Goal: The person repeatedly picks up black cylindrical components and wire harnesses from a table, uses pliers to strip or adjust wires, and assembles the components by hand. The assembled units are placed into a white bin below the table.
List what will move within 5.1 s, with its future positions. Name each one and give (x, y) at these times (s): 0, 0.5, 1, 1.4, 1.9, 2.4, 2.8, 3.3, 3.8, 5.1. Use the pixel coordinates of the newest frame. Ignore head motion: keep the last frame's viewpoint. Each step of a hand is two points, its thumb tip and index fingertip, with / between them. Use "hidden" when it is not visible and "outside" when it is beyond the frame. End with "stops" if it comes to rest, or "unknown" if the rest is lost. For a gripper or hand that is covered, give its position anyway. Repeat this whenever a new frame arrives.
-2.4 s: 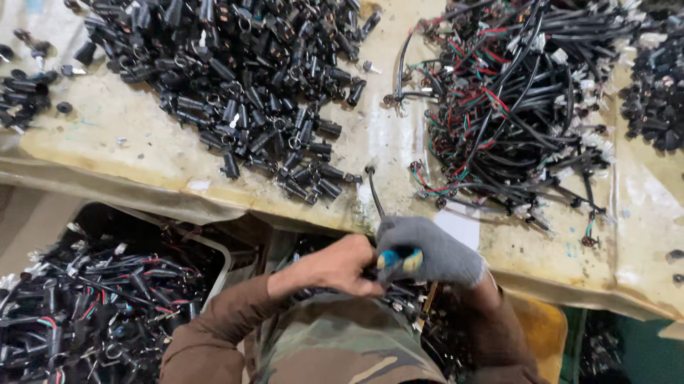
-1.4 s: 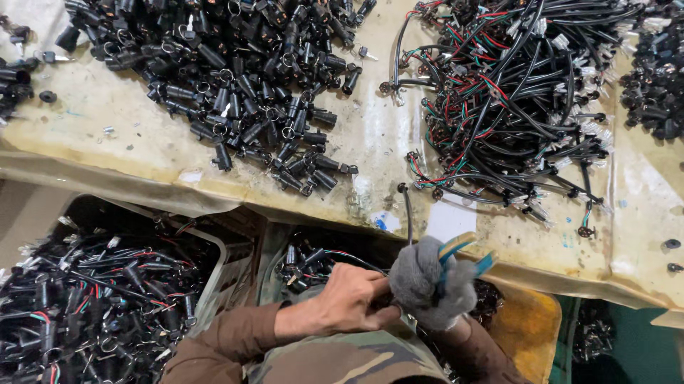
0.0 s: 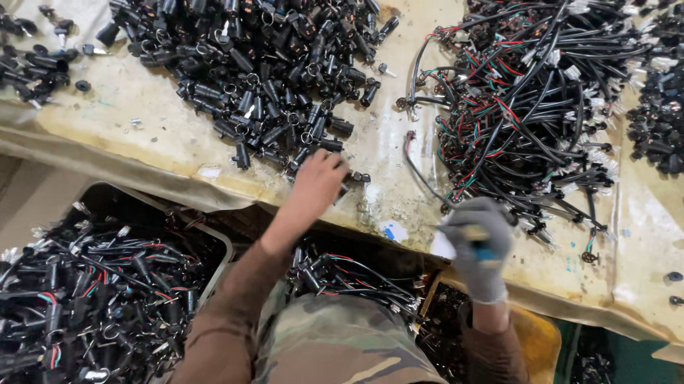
blue-handled pliers: (477, 242) (410, 216) (414, 220) (414, 214) (443, 268) (452, 290) (477, 287) (450, 211) (408, 128) (434, 210)
black lock cylinder: (340, 171) (358, 157) (379, 222) (383, 223) (381, 254) (380, 276) (395, 309) (356, 293) hidden hidden
black wire harness: (486, 211) (474, 213) (473, 214) (474, 210) (447, 210) (415, 234) (417, 256) (400, 268) (362, 281) hidden
black wire harness: (419, 176) (419, 176) (419, 176) (419, 176) (419, 176) (419, 176) (419, 176) (419, 176) (418, 154) (443, 162)
left hand: (333, 182)/(346, 166) (359, 171)/(356, 152) (364, 211)/(381, 224) (386, 242)/(388, 226) (389, 274)/(393, 261) (391, 292)/(386, 276) (403, 327)/(404, 299) (361, 314)/(371, 295) (318, 297)/(336, 271) (316, 146)/(312, 132)
right hand: (439, 229)/(446, 224) (403, 226)/(408, 203) (406, 225)/(410, 208) (410, 225)/(416, 205) (420, 262)/(415, 250) (403, 270)/(421, 271) (507, 304)/(468, 294) (421, 207)/(433, 221) (398, 125)/(413, 125) (431, 210)/(433, 197)

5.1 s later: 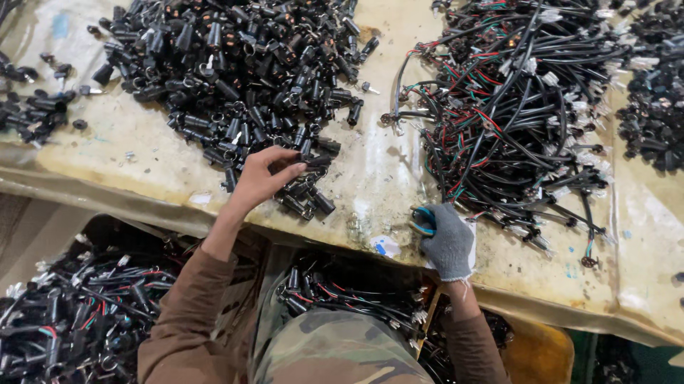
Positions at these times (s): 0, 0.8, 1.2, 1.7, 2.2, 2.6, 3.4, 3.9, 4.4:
blue-handled pliers: (425, 222) (431, 223) (427, 224) (406, 238) (395, 223) (401, 222) (432, 285) (464, 315) (456, 198)
black wire harness: (424, 176) (443, 178) (432, 175) (428, 188) (422, 178) (421, 184) (380, 225) (387, 254) (356, 316)
black lock cylinder: hidden hidden hidden (360, 148) (360, 157) (368, 237) (377, 282) (385, 320) (327, 305)
left hand: (304, 166)/(300, 153) (417, 59)/(396, 41) (363, 123)/(368, 109) (361, 162)/(357, 148) (363, 172)/(363, 152) (364, 223)/(385, 225) (386, 300)/(388, 280) (402, 337)/(406, 317) (337, 324)/(356, 310)
right hand: (423, 221)/(424, 208) (425, 226)/(432, 212) (429, 230)/(429, 211) (398, 241)/(405, 221) (391, 237)/(397, 210) (397, 221)/(405, 211) (390, 281)/(404, 273) (450, 328)/(433, 329) (456, 202)/(451, 185)

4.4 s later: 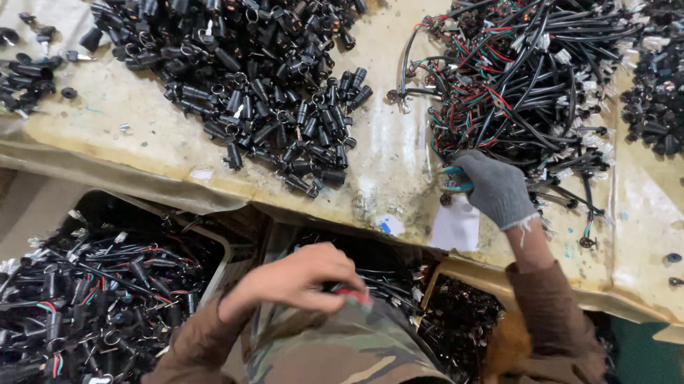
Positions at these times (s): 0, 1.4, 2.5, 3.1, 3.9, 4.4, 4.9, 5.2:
blue-handled pliers: (460, 179) (512, 166) (457, 255) (459, 135) (397, 205) (402, 198) (435, 263) (390, 239)
black lock cylinder: hidden (354, 225) (385, 298) (326, 275) hidden hidden hidden hidden
black wire harness: (502, 160) (459, 180) (384, 230) (374, 286) hidden hidden hidden hidden
black lock cylinder: hidden hidden hidden (363, 89) (365, 137) (359, 232) (364, 253) (362, 252)
black wire harness: hidden hidden hidden (465, 127) (450, 179) (445, 173) (402, 192) (378, 192)
left hand: (339, 305)/(358, 291) (359, 205)/(368, 215) (396, 311)/(388, 295) (334, 313)/(343, 286) (363, 137)/(366, 118) (350, 219)/(367, 234) (375, 274)/(376, 262) (367, 277)/(361, 263)
right hand: (459, 184)/(455, 166) (479, 146)/(476, 152) (463, 260)/(435, 273) (455, 126)/(471, 129) (394, 218)/(396, 195) (389, 200)/(404, 196) (390, 264)/(398, 245) (365, 260)/(375, 243)

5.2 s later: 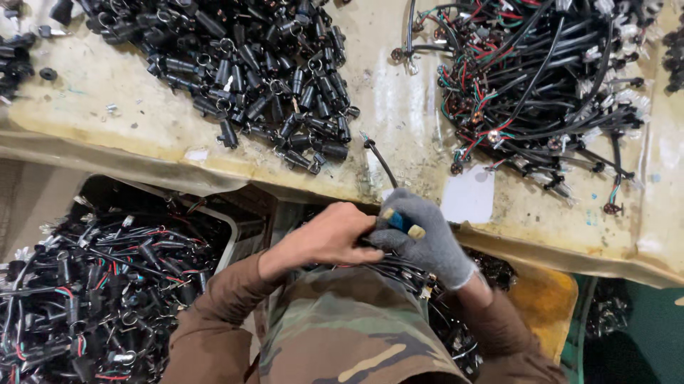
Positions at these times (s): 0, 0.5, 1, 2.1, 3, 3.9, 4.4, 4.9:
blue-handled pliers: (399, 223) (407, 228) (476, 276) (554, 110) (439, 199) (478, 267) (480, 152) (476, 148)
black lock cylinder: (369, 236) (375, 234) (394, 288) hidden hidden hidden hidden hidden
black wire harness: (386, 171) (382, 179) (410, 215) hidden hidden hidden hidden hidden
black lock cylinder: (333, 150) (333, 150) (333, 150) (331, 141) (371, 225) (390, 281) (335, 249) hidden
black wire harness: hidden hidden hidden (523, 101) (451, 132) (394, 204) (381, 264) hidden
left hand: (375, 259)/(368, 245) (384, 249)/(372, 235) (407, 303)/(398, 282) (334, 150)/(341, 132) (389, 240)/(392, 223) (410, 292)/(400, 275) (337, 272)/(353, 253) (334, 134)/(353, 105)
right hand: (372, 246)/(382, 227) (382, 235)/(391, 231) (472, 280)/(443, 283) (527, 117)/(530, 124) (407, 198)/(414, 191) (462, 277)/(438, 281) (483, 148)/(483, 135) (491, 134)/(488, 131)

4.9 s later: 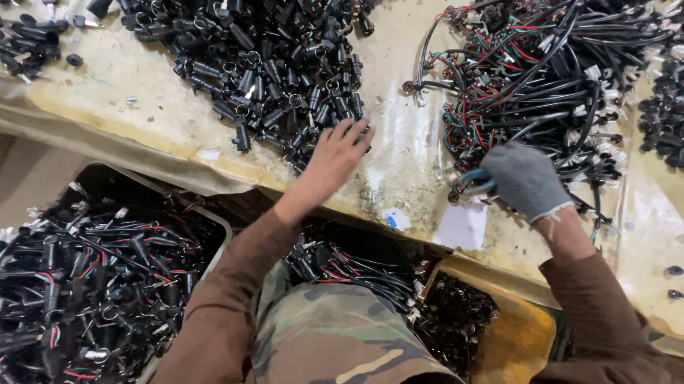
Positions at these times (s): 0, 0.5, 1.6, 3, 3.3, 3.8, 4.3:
blue-handled pliers: (479, 181) (414, 198) (412, 254) (482, 145) (585, 198) (409, 195) (417, 194)
black lock cylinder: (361, 137) (371, 142) (379, 270) (337, 260) hidden hidden hidden
black wire harness: (513, 144) (457, 166) (389, 194) (376, 272) hidden hidden hidden
black lock cylinder: hidden hidden (362, 113) (362, 113) (362, 113) (364, 135) (383, 234)
black wire harness: hidden hidden hidden (493, 134) (504, 188) (471, 157) (470, 155)
left hand: (349, 154)/(371, 130) (381, 153)/(374, 127) (387, 289)/(380, 269) (333, 291)/(349, 263) (366, 164)/(368, 146) (368, 152)/(380, 136) (390, 246)/(381, 222)
right hand: (493, 170)/(491, 167) (405, 200)/(417, 193) (390, 268)/(394, 251) (477, 149)/(489, 147) (579, 175)/(554, 180) (415, 205)/(414, 178) (411, 196)/(421, 189)

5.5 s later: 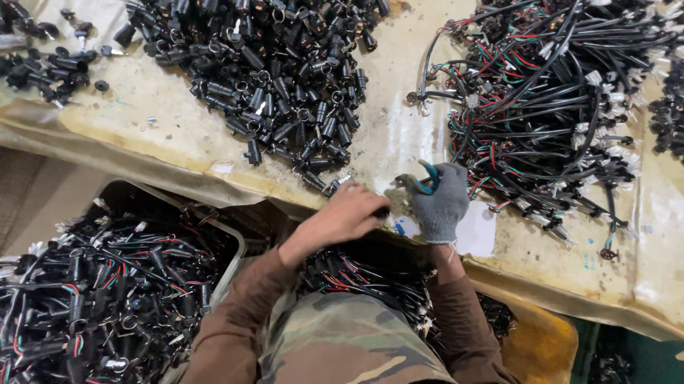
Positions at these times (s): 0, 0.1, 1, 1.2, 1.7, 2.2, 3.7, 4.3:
blue-handled pliers: (425, 179) (436, 180) (441, 181) (435, 197) (450, 215) stops
black lock cylinder: (378, 211) (375, 198) (370, 192) (370, 192) (365, 196) (356, 197) (360, 201) (369, 195)
left hand: (383, 226)/(388, 204) (380, 210)/(385, 185) (342, 155)/(347, 149) (341, 152)/(343, 140) (378, 208)/(371, 186) (370, 201)/(367, 181) (373, 206)/(368, 188) (376, 203)/(372, 185)
right hand: (402, 178)/(434, 169) (411, 173)/(439, 165) (417, 176)/(448, 169) (411, 211)/(448, 190) (474, 290)/(488, 293) (466, 261)/(478, 259) (470, 247)/(479, 237) (488, 269)/(497, 259)

